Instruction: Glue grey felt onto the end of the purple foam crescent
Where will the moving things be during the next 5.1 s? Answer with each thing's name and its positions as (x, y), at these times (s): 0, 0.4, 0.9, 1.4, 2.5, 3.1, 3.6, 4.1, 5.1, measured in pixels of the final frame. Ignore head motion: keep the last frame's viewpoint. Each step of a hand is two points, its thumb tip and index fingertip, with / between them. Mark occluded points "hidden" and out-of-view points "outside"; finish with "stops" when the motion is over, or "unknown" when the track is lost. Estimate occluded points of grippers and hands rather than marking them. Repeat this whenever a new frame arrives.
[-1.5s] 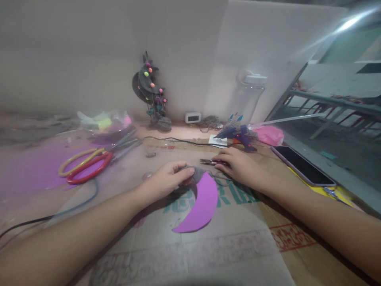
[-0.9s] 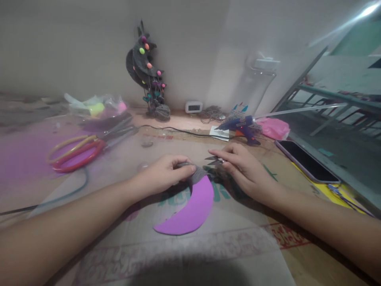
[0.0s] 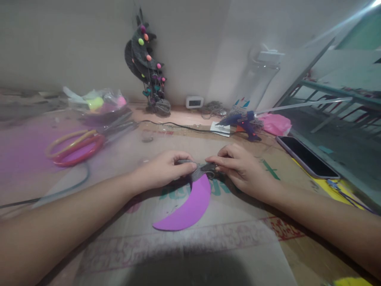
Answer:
purple foam crescent with grey felt tip: (194, 204) (195, 204) (194, 204) (195, 203) (215, 157) (216, 145) (214, 143) (215, 146) (206, 142)
small thread snips: (211, 168) (213, 166) (212, 168) (213, 163) (224, 150) stops
blue hot glue gun: (241, 121) (241, 121) (241, 121) (241, 121) (241, 121) (241, 121) (243, 120) (255, 116) (238, 161)
left hand: (199, 166)/(194, 176) (199, 165)/(195, 175) (199, 166)/(193, 176) (199, 165)/(194, 175) (188, 140)/(188, 157) (191, 149)/(187, 159) (192, 148)/(185, 158) (193, 148)/(186, 159) (190, 146)/(180, 155)
right hand: (218, 165)/(205, 163) (219, 164)/(207, 159) (219, 166)/(205, 163) (219, 161)/(207, 155) (230, 162)/(228, 165) (230, 153)/(237, 161) (246, 131)/(251, 127) (251, 123)/(252, 131) (223, 170)/(232, 170)

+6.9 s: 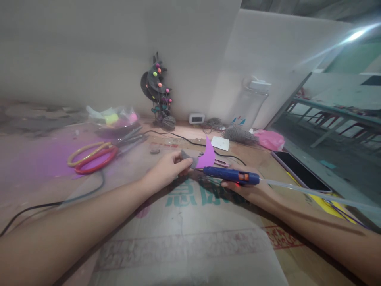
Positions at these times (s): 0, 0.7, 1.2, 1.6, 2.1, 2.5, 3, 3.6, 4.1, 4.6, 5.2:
blue hot glue gun: (232, 176) (234, 172) (235, 170) (235, 168) (235, 167) (240, 168) (233, 177) (256, 139) (242, 138) (243, 139) (244, 140)
right hand: (222, 182)/(228, 182) (222, 178)/(232, 180) (223, 176)/(229, 177) (223, 174)/(229, 175) (223, 172)/(227, 172) (226, 174)/(230, 175) (221, 184)/(227, 182) (245, 146)/(241, 150) (240, 143)/(241, 142) unknown

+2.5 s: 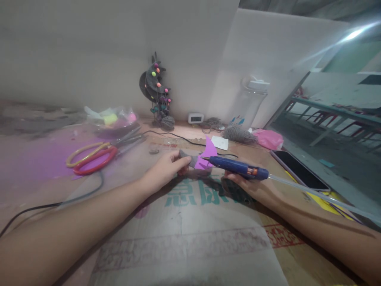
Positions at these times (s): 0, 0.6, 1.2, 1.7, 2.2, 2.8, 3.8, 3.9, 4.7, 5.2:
purple foam crescent with grey felt tip: (207, 153) (205, 157) (207, 159) (210, 158) (209, 151) (209, 159) (209, 180) (209, 181) (214, 178) (205, 183)
blue hot glue gun: (239, 168) (232, 176) (254, 139) (241, 137) stops
left hand: (192, 158)/(185, 168) (192, 159)/(185, 167) (193, 159)/(186, 168) (195, 160)/(187, 168) (193, 156)/(186, 166) (195, 161)/(189, 164) (205, 183)/(206, 173) (206, 182)/(206, 174) (205, 183)/(205, 169) (194, 166)/(198, 161)
right hand: (225, 174)/(229, 174) (220, 183)/(226, 181) (244, 145)/(240, 149) (239, 142)/(240, 142) unknown

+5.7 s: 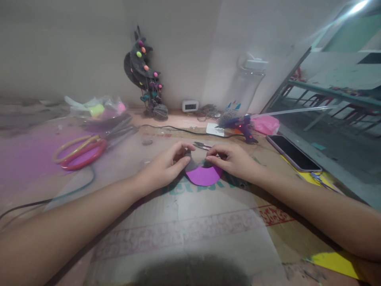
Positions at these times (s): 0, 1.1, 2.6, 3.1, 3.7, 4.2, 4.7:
purple foam crescent with grey felt tip: (203, 176) (207, 171) (189, 151) (189, 149) (189, 149) (189, 153) (191, 154)
left hand: (189, 158)/(195, 152) (188, 153)/(191, 147) (177, 145)/(181, 136) stops
right hand: (207, 158)/(208, 161) (236, 141)/(243, 149) (224, 163)/(216, 164) (209, 195)/(190, 179) (214, 203)/(196, 177) (246, 189)/(230, 164) (256, 175)/(245, 156)

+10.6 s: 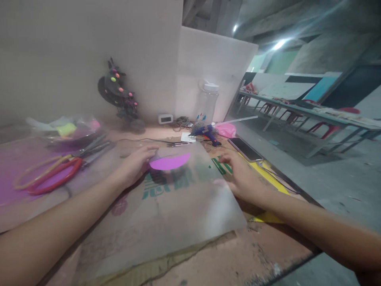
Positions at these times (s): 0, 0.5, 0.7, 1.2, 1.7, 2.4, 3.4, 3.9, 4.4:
purple foam crescent with grey felt tip: (169, 162) (169, 164) (169, 163) (169, 162) (169, 164) (169, 165) (170, 165) (173, 169) (171, 171)
right hand: (213, 182)/(212, 158) (209, 214)/(184, 203) (197, 178)/(185, 162) (205, 187)/(191, 182) (241, 190)/(230, 202) (225, 164)/(220, 154) (227, 179)/(208, 180) (204, 150)/(206, 160) (179, 165)/(181, 164)

